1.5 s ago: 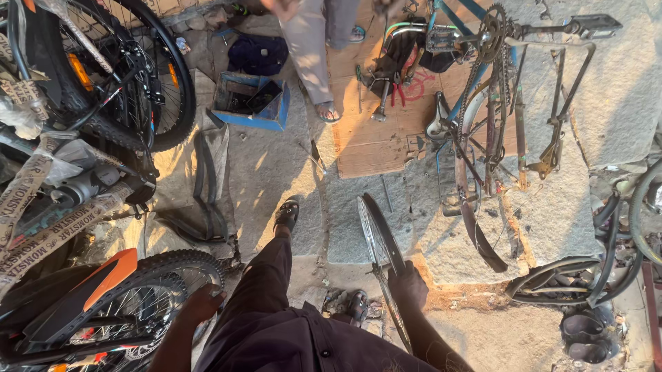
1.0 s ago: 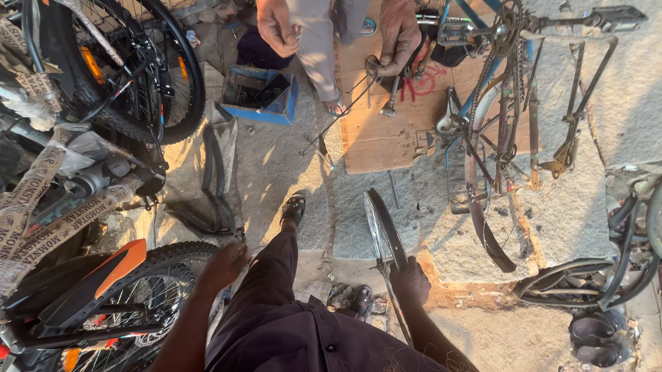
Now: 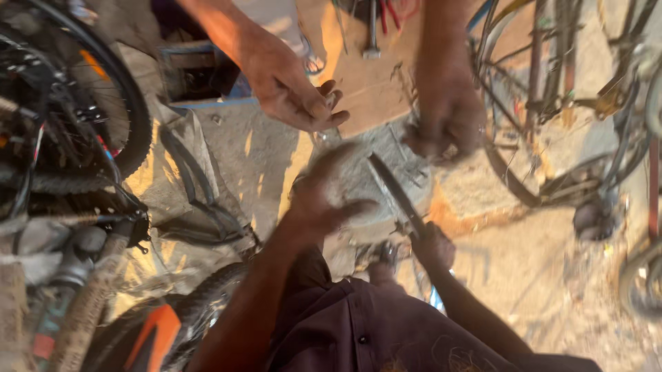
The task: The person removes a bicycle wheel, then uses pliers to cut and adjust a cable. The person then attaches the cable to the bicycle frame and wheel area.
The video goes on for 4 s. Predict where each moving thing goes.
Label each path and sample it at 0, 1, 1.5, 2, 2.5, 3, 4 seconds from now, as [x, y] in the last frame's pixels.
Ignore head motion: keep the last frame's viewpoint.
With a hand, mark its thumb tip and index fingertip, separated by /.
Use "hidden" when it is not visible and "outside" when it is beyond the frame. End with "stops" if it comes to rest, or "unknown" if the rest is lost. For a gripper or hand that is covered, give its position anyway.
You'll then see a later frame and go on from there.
silver spoked bicycle wheel: [403, 212] [433, 223] [407, 203] [392, 188] stops
bent metal wire stay: hidden [330, 135] [295, 119] [338, 157] [369, 151] [358, 148] [318, 139]
left hand: [375, 211]/[355, 148] [345, 186]/[344, 172] [305, 181]/[305, 163] [359, 207]/[360, 178] [383, 216]/[385, 176] [378, 221]/[379, 168] [312, 192]/[321, 174]
right hand: [412, 236]/[428, 234] [409, 227]/[413, 219] [410, 199]/[414, 202] [340, 212]/[397, 134] [360, 204]/[415, 138] [350, 212]/[405, 133] [512, 69]/[493, 76]

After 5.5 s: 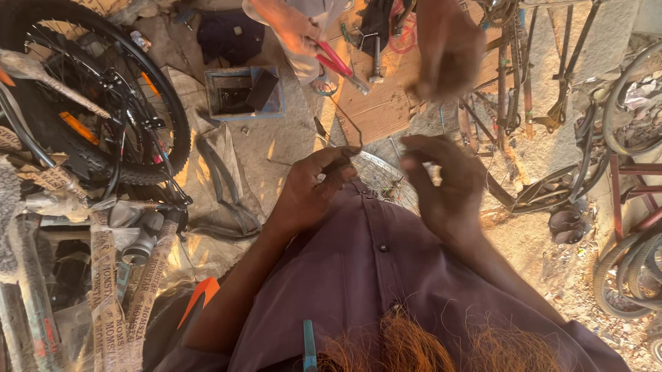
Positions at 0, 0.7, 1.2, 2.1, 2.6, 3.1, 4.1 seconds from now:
bent metal wire stay: [354, 139] [326, 164] [328, 163] [348, 164] [330, 169] [325, 172] [322, 170]
small metal bolt: hidden [361, 159] [364, 159] [368, 165] [370, 161] [364, 172] [364, 178]
left hand: [348, 171]/[354, 153] [357, 175]/[357, 164] [360, 178]/[359, 167] [362, 179]/[358, 170] [361, 179]/[360, 167] [371, 187]/[351, 181] [368, 183]/[350, 189]
right hand: [409, 156]/[413, 139] [374, 158]/[375, 150] [373, 159]/[378, 152] [375, 161]/[377, 150] [383, 157]/[384, 147] [373, 168]/[378, 159] [371, 177]/[375, 175]

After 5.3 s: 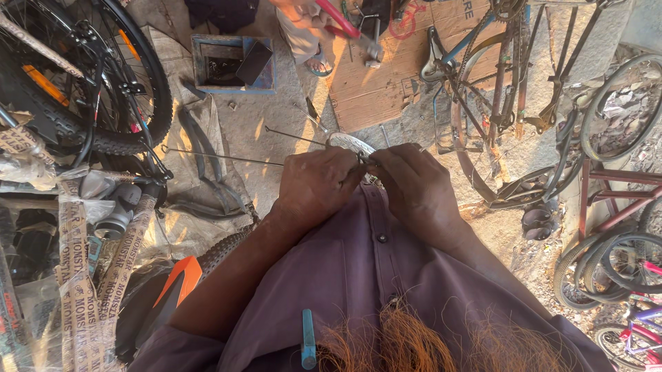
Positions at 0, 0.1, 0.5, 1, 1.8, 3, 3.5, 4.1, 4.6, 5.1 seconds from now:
bent metal wire stay: [316, 153] [316, 152] [369, 114] [378, 145] [315, 134] [263, 167] [239, 172] [257, 169] [277, 157] [290, 157]
red-handled pliers: [346, 25] [346, 25] [346, 25] [346, 25] [346, 25] [346, 25] [346, 25] [457, 112] [386, 139] [352, 147]
small metal bolt: [363, 159] [368, 156] [392, 122] hidden hidden [384, 65] [422, 76] hidden hidden hidden
left hand: [370, 168]/[347, 173] [371, 165]/[348, 169] [346, 136]/[363, 123] [343, 144]/[343, 125] [273, 122]/[278, 102] [216, 161]/[223, 64] [225, 164]/[187, 47] [272, 222]/[130, 40] [273, 244]/outside [240, 222]/outside
right hand: [378, 167]/[379, 154] [381, 160]/[382, 150] [408, 124]/[391, 125] [427, 121]/[412, 119] [395, 123]/[380, 127] [388, 77]/[396, 62] [396, 76]/[406, 57] [508, 92]/[484, 72] [368, 187]/[364, 171] [345, 169]/[358, 107]

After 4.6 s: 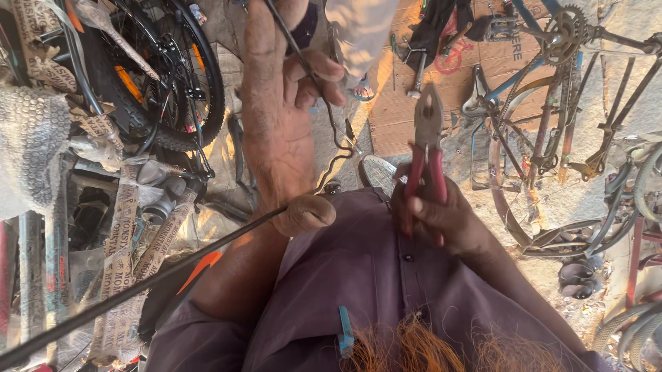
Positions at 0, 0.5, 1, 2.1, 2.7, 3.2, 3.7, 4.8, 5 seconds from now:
bent metal wire stay: [336, 155] [347, 156] [361, 164] [378, 173] [394, 156] [435, 163] [387, 179] [398, 192] [406, 172]
red-handled pliers: [426, 160] [392, 166] [399, 170] [412, 177] [424, 172] [475, 171] [428, 177] [449, 189] [447, 174]
left hand: [330, 222]/[254, 8] [303, 201]/[261, 14] [295, 283]/outside [337, 291]/[300, 19] [383, 254]/outside [351, 309]/[349, 36] [359, 196]/[337, 0] [431, 225]/[396, 31] [456, 172]/[415, 15]
right hand: [403, 203]/[400, 189] [383, 184]/[403, 127] [390, 178]/[419, 135] [398, 183]/[426, 142] [404, 180]/[428, 154] [412, 169]/[450, 122] [404, 172]/[449, 119] [418, 187]/[452, 153] [419, 174]/[441, 150]

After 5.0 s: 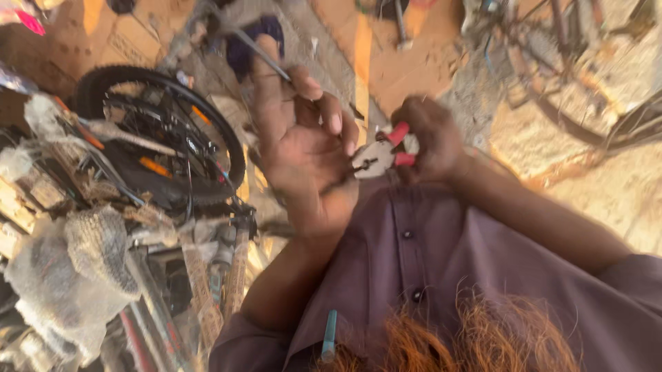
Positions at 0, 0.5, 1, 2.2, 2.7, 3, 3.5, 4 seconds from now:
bent metal wire stay: [346, 170] [350, 179] [345, 172] [379, 147] [362, 141] [370, 139] [394, 90] [400, 125]
red-handled pliers: [385, 155] [392, 156] [382, 153] [413, 145] [413, 148] [401, 139] [413, 145] [424, 176]
left hand: [279, 195]/[263, 50] [282, 238]/[264, 62] [275, 240]/[242, 67] [338, 214]/[315, 46] [316, 283]/[297, 57] [308, 246]/[275, 49] [368, 105]/[344, 24] [373, 132]/[345, 90]
right hand: [390, 155]/[397, 124] [396, 150]/[402, 89] [393, 156]/[391, 96] [413, 150]/[421, 92] [396, 157]/[408, 97] [397, 156]/[409, 94] [410, 183]/[403, 201] [429, 240]/[423, 233]

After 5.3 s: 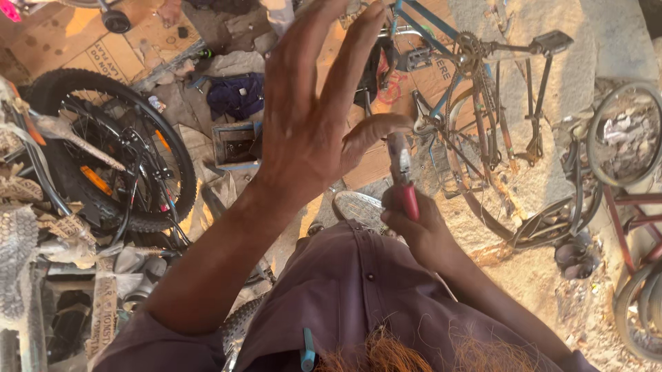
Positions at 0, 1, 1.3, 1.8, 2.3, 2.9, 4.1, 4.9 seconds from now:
bent metal wire stay: [409, 124] [369, 106] [364, 118] [312, 134] [317, 138] [325, 130] [320, 151] [319, 158]
red-handled pliers: [403, 178] [400, 131] [403, 133] [421, 160] [383, 149] [413, 183] [378, 154] [374, 171]
left hand: [405, 120]/[381, 30] [364, 118]/[353, 128] [333, 119]/[339, 113] [334, 132]/[349, 106] [340, 136]/[353, 111] [335, 121]/[347, 100] [339, 146]/[351, 124] [359, 136]/[347, 152]
right hand: [388, 216]/[390, 211] [406, 159]/[420, 145] [405, 162]/[421, 131] [418, 177]/[408, 154] [382, 191]/[379, 155] [424, 191]/[386, 171] [383, 189]/[379, 154] [368, 212]/[358, 206]

